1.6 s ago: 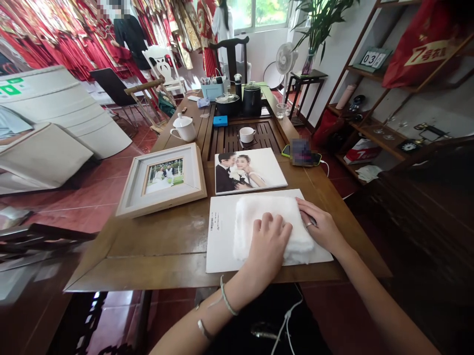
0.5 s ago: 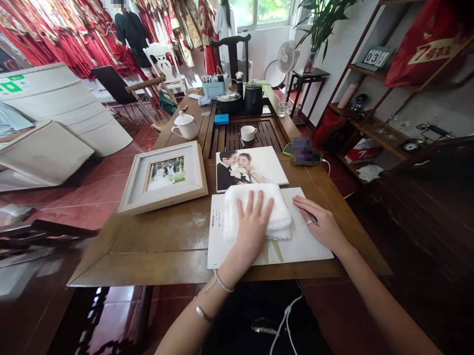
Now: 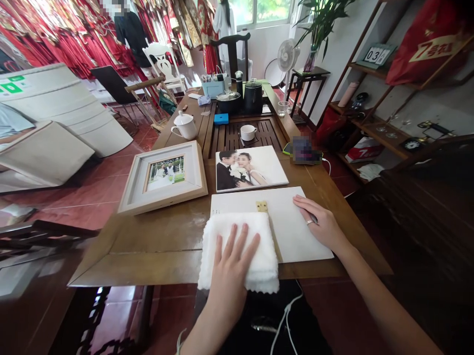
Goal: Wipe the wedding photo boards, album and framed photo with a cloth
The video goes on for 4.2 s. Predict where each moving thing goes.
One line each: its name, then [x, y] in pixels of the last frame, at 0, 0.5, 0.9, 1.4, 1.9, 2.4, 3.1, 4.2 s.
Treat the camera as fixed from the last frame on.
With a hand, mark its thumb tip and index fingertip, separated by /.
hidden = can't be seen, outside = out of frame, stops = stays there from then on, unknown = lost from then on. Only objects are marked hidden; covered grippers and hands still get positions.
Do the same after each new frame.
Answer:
white folded cloth: [240, 250] [240, 210] [244, 213] [225, 246] [226, 210] [240, 239] [248, 211] [266, 239]
left hand: [229, 278]/[260, 238] [235, 230]/[254, 200] [242, 235]/[260, 203] [216, 281]/[243, 234] [225, 230]/[241, 200] [233, 273]/[261, 230] [245, 234]/[263, 202] [267, 266]/[286, 229]

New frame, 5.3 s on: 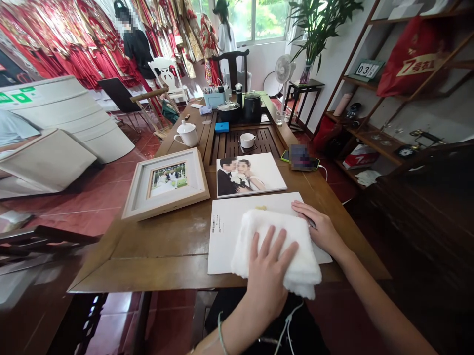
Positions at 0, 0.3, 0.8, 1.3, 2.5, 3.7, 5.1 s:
white folded cloth: [276, 248] [256, 257] [272, 219] [283, 231] [276, 210] [271, 220] [264, 216]
left hand: [279, 276]/[297, 245] [249, 289]/[276, 251] [285, 239]/[289, 211] [297, 256]/[298, 225] [282, 222]/[294, 206] [277, 234]/[286, 213] [267, 224]/[279, 209]

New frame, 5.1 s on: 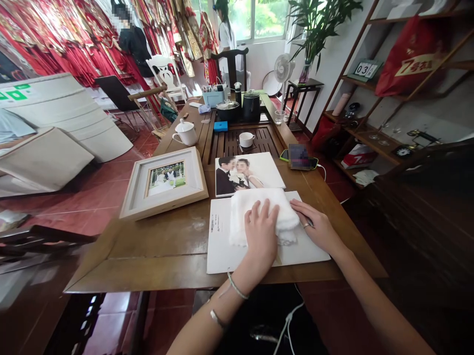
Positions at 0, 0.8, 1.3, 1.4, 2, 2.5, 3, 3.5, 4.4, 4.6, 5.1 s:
white folded cloth: [263, 215] [246, 228] [232, 238] [227, 252] [222, 220] [238, 221] [227, 259] [220, 218] [229, 259] [220, 259] [225, 224]
left hand: [265, 223]/[278, 208] [241, 251]/[261, 220] [224, 270]/[251, 231] [219, 286]/[247, 243] [217, 244]/[237, 212] [239, 245]/[256, 213] [220, 295]/[248, 251] [219, 240]/[235, 210] [220, 300]/[249, 251] [212, 296]/[239, 249] [223, 247]/[242, 215]

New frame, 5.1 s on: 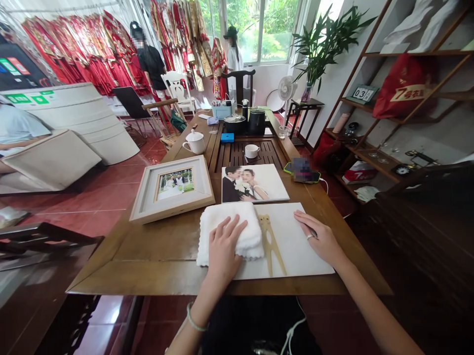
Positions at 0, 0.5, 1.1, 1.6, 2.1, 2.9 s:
white folded cloth: [230, 232] [238, 247] [238, 246] [241, 229] [303, 244] [322, 253]
left hand: [227, 255]/[246, 224] [233, 278]/[256, 238] [235, 275]/[256, 237] [242, 253]/[258, 220] [308, 275]/[320, 236] [224, 234]/[207, 222]
right hand: [302, 225]/[291, 216] [302, 225]/[291, 216] [301, 224]/[290, 216] [301, 225]/[291, 215] [331, 236]/[331, 220] [338, 242]/[336, 236]

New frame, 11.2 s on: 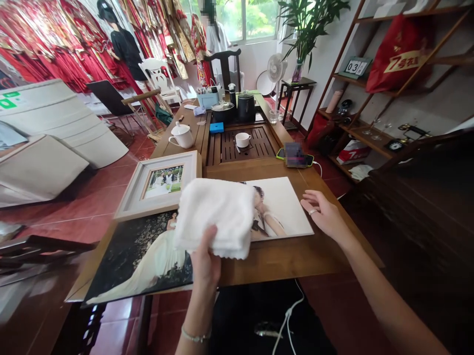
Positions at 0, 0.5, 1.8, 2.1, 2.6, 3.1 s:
white folded cloth: [216, 216] [227, 201] [237, 215] [239, 237] [239, 185] [244, 238]
left hand: [214, 224]/[204, 213] [219, 222]/[216, 195] [228, 239]/[246, 210] [231, 266]/[252, 227] [238, 199]/[247, 179] [233, 266]/[258, 230]
right hand: [301, 200]/[302, 192] [285, 200]/[279, 191] stops

